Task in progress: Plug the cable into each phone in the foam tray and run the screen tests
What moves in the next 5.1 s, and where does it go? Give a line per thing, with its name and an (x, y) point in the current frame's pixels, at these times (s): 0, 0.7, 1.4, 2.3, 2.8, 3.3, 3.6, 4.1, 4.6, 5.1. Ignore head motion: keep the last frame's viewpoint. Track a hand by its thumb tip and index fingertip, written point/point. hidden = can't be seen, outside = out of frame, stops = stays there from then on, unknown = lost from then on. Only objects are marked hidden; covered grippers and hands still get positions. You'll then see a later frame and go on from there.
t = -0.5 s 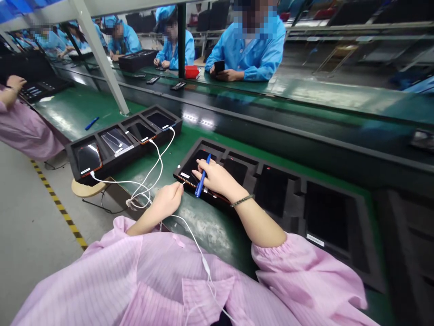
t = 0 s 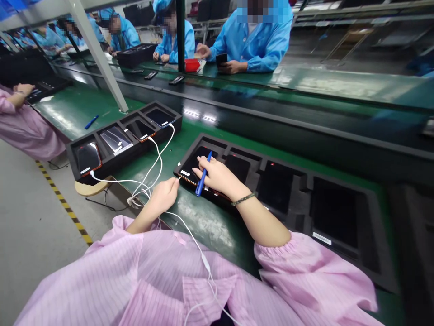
white earphone cable: (191, 235) (194, 232) (198, 229) (199, 230) (197, 222) (201, 217) (202, 213) (201, 214) (183, 193) (183, 193)
blue pen: (203, 174) (202, 175) (199, 176) (236, 187) (239, 188) (210, 176) (218, 171) (231, 178) (230, 179) (218, 181)
left hand: (176, 180)/(174, 191) (178, 179)/(176, 190) (180, 172)/(182, 185) (211, 163)/(208, 157) (181, 180)/(176, 171) (183, 179)/(176, 186) (181, 178)/(178, 185) (183, 178)/(179, 183) (206, 244)/(223, 246) (209, 243)/(212, 246)
right hand: (193, 171)/(195, 169) (193, 171)/(196, 172) (195, 170)/(194, 176) (226, 180)/(225, 181) (228, 180)/(227, 183) (200, 173)/(202, 175) (207, 165)/(208, 168) (215, 162)/(208, 165) (206, 164)/(200, 169) (198, 173)/(190, 174)

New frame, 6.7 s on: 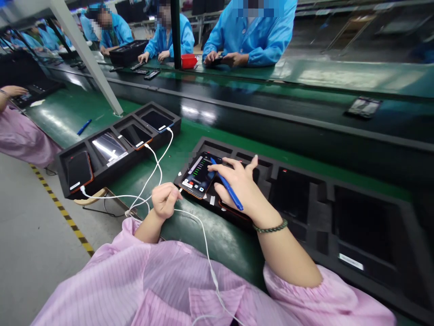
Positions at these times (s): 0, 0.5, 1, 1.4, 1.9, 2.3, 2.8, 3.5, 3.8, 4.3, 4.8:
white earphone cable: (204, 231) (203, 230) (203, 229) (204, 229) (205, 230) (205, 231) (205, 238) (202, 247) (200, 244) (201, 248) (199, 248)
blue pen: (227, 185) (228, 191) (229, 202) (225, 182) (223, 183) (229, 187) (263, 205) (224, 204) (199, 193) (214, 205) (211, 201)
left hand: (176, 189)/(181, 201) (177, 187)/(183, 195) (177, 188)/(183, 197) (177, 188)/(183, 198) (177, 188)/(182, 198) (177, 188)/(182, 198) (176, 186)/(181, 196) (180, 192)/(177, 190) (181, 190)/(179, 190) (179, 190)/(178, 191) (178, 189)/(176, 201)
right hand: (217, 182)/(207, 171) (216, 188)/(207, 177) (215, 199)/(199, 194) (217, 180)/(207, 169) (215, 182)/(205, 172) (219, 184)/(205, 175) (251, 193)/(241, 184) (212, 199)/(203, 187) (189, 195)/(185, 187) (198, 201)/(197, 194) (197, 196)/(199, 192)

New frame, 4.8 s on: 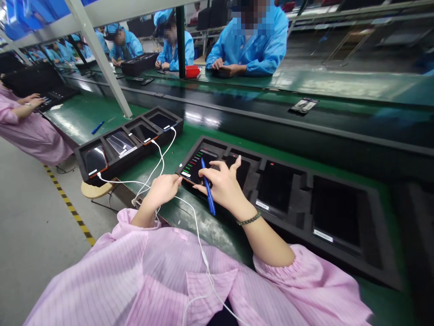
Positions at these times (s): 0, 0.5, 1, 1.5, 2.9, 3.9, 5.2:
white earphone cable: (197, 225) (223, 237) (228, 242) (237, 248) (232, 216) stops
blue pen: (208, 187) (238, 164) (240, 170) (238, 166) (286, 182) (265, 190) (266, 210)
left hand: (180, 178)/(179, 188) (214, 200)/(206, 211) (220, 194)/(212, 204) (219, 201)/(209, 197) (247, 176)/(244, 160) (230, 262)/(242, 279) (254, 303)/(232, 285)
right hand: (197, 182)/(198, 179) (225, 154)/(228, 157) (232, 159)/(235, 162) (236, 158)/(234, 158) (280, 164)/(273, 168) (254, 172)/(246, 177) (239, 197)/(227, 195)

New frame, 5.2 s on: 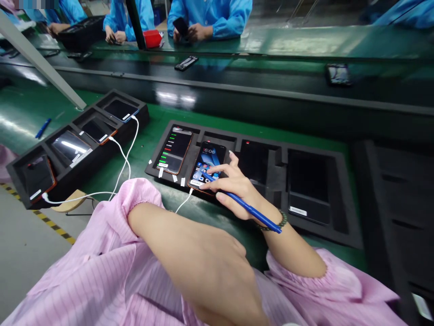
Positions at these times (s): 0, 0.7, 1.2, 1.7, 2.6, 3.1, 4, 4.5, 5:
blue pen: (242, 203) (234, 175) (234, 182) (234, 196) (226, 180) (227, 180) (236, 187) (233, 189) (221, 190)
left hand: outside/(208, 325) (218, 286)/(225, 280) (215, 283)/(224, 254) (177, 158)/(172, 137) (183, 167)/(182, 141) (183, 168)/(182, 141) (213, 269)/(220, 260) (213, 264)/(204, 272) (220, 266)/(211, 273)
right hand: (214, 192)/(202, 190) (220, 164)/(220, 164) (213, 177)/(212, 166) (211, 190)/(212, 180) (207, 171)/(208, 165) (207, 173)/(208, 168) (222, 176)/(218, 170) (220, 176)/(217, 177) (202, 184)/(202, 175)

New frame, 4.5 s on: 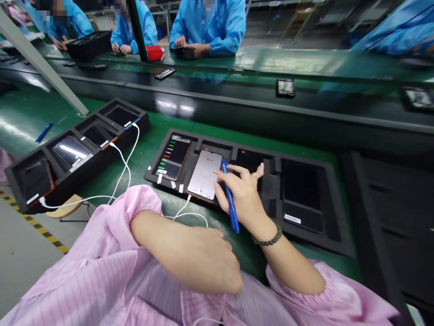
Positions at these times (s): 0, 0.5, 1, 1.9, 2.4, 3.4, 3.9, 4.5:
blue pen: (230, 196) (218, 197) (220, 194) (218, 194) (233, 191) (218, 194) (229, 193) (217, 191)
left hand: (210, 272)/(201, 280) (217, 274)/(208, 281) outside (233, 285)/(243, 307) (234, 288)/(237, 302) (254, 304)/(218, 280) outside/(210, 299) (263, 323)/(220, 303)
right hand: (217, 183)/(214, 184) (200, 190)/(200, 181) (201, 187)/(200, 176) (200, 191)/(198, 180) (219, 178)/(212, 173) (206, 192)/(198, 179) (218, 186)/(209, 175) (207, 191)/(199, 179)

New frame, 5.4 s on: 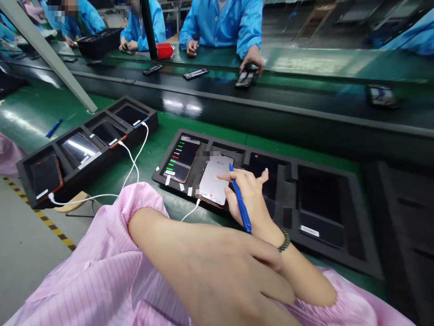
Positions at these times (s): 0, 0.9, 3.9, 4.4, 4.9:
blue pen: (240, 198) (244, 195) (252, 213) (226, 211) (255, 223)
right hand: (227, 187)/(221, 180) (232, 185)/(226, 180) (230, 195)/(219, 191) (206, 205)/(203, 192) (230, 203)/(222, 197)

